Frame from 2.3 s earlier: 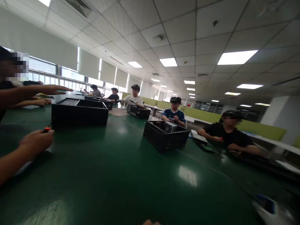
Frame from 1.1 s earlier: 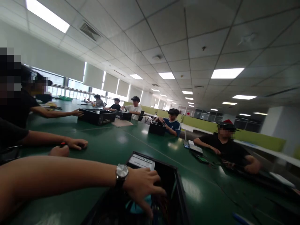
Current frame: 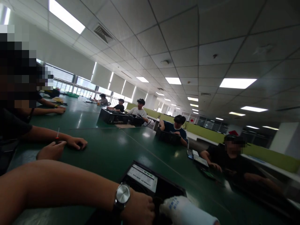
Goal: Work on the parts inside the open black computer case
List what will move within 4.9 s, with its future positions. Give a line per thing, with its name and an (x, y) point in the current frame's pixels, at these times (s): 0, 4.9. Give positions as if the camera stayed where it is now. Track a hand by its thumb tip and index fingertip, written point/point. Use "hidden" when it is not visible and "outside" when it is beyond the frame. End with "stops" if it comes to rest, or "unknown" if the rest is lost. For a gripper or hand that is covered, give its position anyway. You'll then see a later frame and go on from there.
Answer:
open black computer case with blue fan and white label: (145, 200) (71, 114)

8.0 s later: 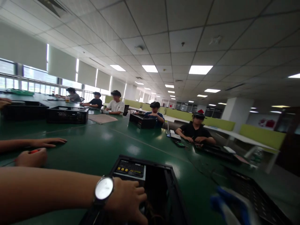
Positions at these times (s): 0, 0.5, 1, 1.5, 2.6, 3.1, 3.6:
open black computer case with black fan: (138, 194) (107, 130) (107, 130) (107, 130) (107, 130) (107, 130) hidden
open black computer case with red motherboard: (143, 121) (143, 121) (143, 121) (143, 121) (143, 121) (148, 146) (140, 195)
left hand: (130, 223)/outside outside (165, 212)/(170, 208) (146, 205)/(154, 203) (144, 156)/(148, 154) (145, 142)/(143, 141) (131, 183)/(143, 166)

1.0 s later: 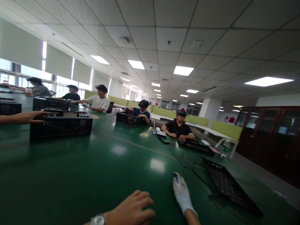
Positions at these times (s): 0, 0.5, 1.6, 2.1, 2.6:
open black computer case with red motherboard: (130, 119) (130, 119) (130, 119) (133, 146) (121, 203)
left hand: (149, 223)/(155, 217) (127, 216)/(137, 213) (126, 159)/(130, 156) (128, 142)/(126, 141) (106, 197)/(124, 172)

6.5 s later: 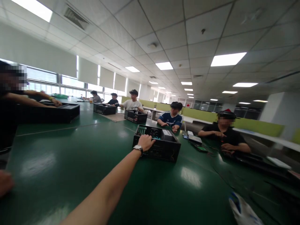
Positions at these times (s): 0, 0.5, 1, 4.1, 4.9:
open black computer case with turquoise fan: (157, 143) (130, 179) (126, 192) (58, 149) (58, 149)
open black computer case with black cooler and orange wires: (136, 116) (136, 116) (136, 116) (150, 166) (135, 197)
left hand: (155, 142)/(152, 139) (154, 197)/(152, 182) (134, 200)/(155, 175) (161, 164)/(152, 170) outside

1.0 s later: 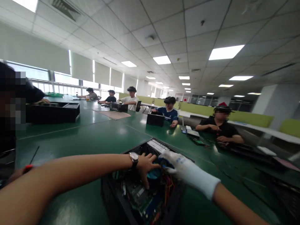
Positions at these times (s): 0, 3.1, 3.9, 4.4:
open black computer case with turquoise fan: (143, 184) (82, 152) stops
open black computer case with black cooler and orange wires: (156, 119) (161, 163) (151, 193) (159, 200)
left hand: (145, 190)/(162, 168) (168, 159)/(159, 164) outside/(168, 210) outside/(152, 218)
right hand: (167, 167)/(160, 156) outside/(233, 217) (173, 214)/(163, 187) (164, 187)/(162, 177)

